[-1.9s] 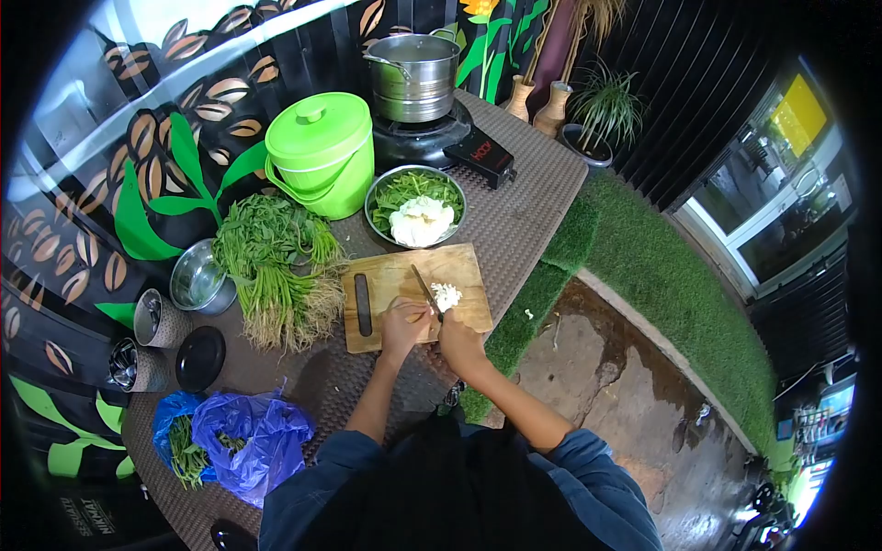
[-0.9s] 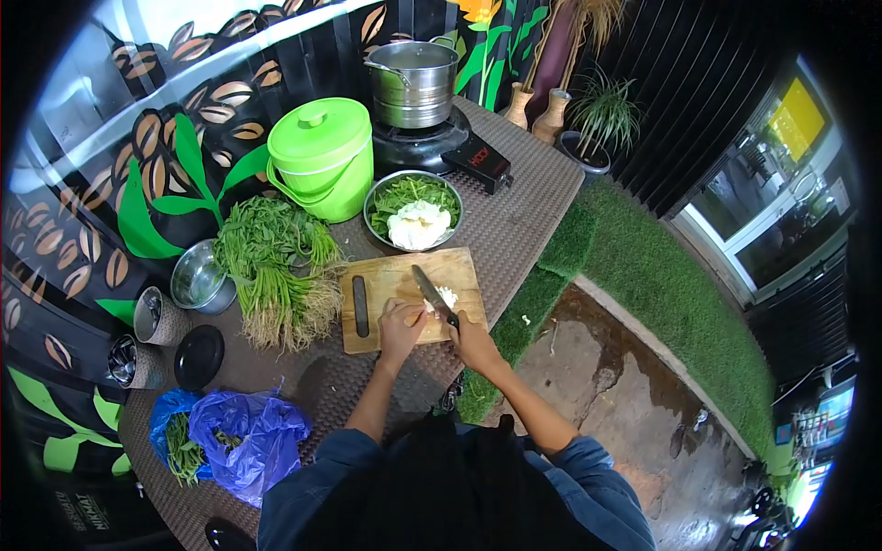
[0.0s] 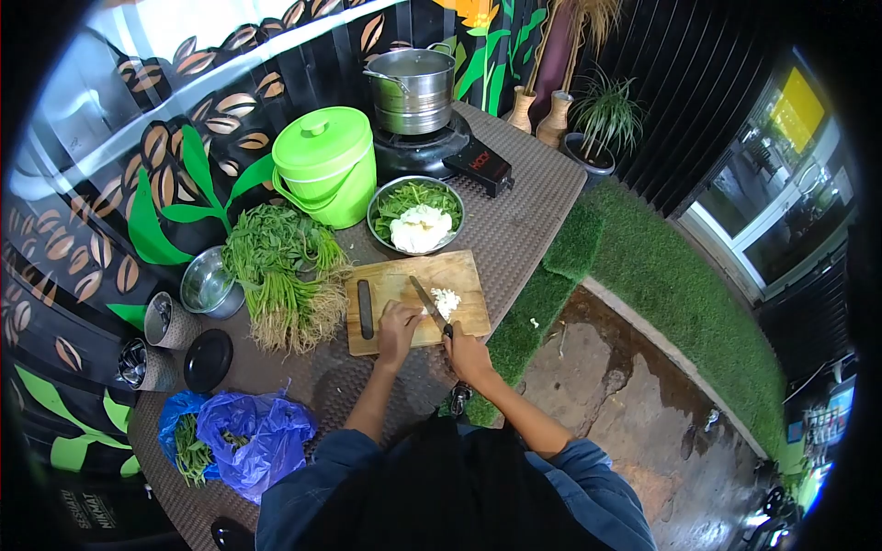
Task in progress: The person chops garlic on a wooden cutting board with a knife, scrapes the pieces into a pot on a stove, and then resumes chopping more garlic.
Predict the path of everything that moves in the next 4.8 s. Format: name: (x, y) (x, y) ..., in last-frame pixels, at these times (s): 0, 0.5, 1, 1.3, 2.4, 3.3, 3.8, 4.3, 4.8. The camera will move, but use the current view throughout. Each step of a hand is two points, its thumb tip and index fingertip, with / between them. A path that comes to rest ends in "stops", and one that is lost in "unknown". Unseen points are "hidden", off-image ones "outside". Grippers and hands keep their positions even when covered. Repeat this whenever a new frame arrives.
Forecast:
right hand: (445, 333)/(457, 329) (442, 333)/(447, 328) (442, 329)/(448, 321) (441, 331)/(449, 326) (440, 330)/(444, 326) stops

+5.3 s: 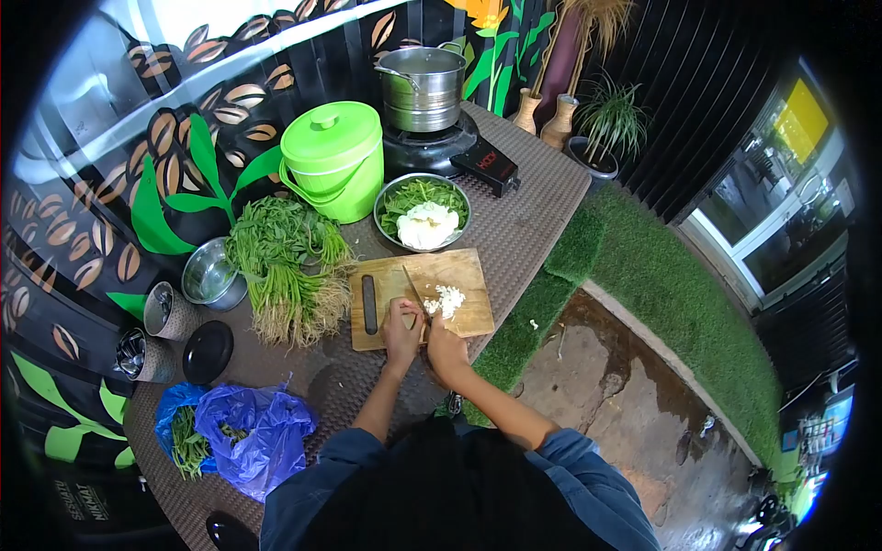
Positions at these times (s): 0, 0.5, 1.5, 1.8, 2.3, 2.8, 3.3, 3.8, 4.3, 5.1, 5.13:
black-handled kitchen knife: (419, 295) (464, 287) (457, 291) (457, 292) (454, 286) (455, 285) (453, 290) (451, 284) (454, 289) stops
left hand: (420, 310)/(410, 300) (430, 303)/(428, 296) (451, 294)/(451, 291) (450, 296)/(449, 292) (450, 297)/(449, 294) (449, 299)/(448, 294) (448, 298)/(448, 294) (448, 299)/(448, 294) (430, 280)/(427, 274) (437, 296)/(434, 287) (436, 298)/(434, 288)
right hand: (435, 327)/(442, 316) (476, 313)/(483, 313) (464, 326)/(474, 319) (463, 328)/(474, 319) (460, 321)/(471, 315) (461, 317)/(474, 310) (456, 321)/(469, 319) (456, 316)/(468, 312) (462, 317)/(474, 314) (458, 315)/(467, 310) (457, 319)/(466, 314)

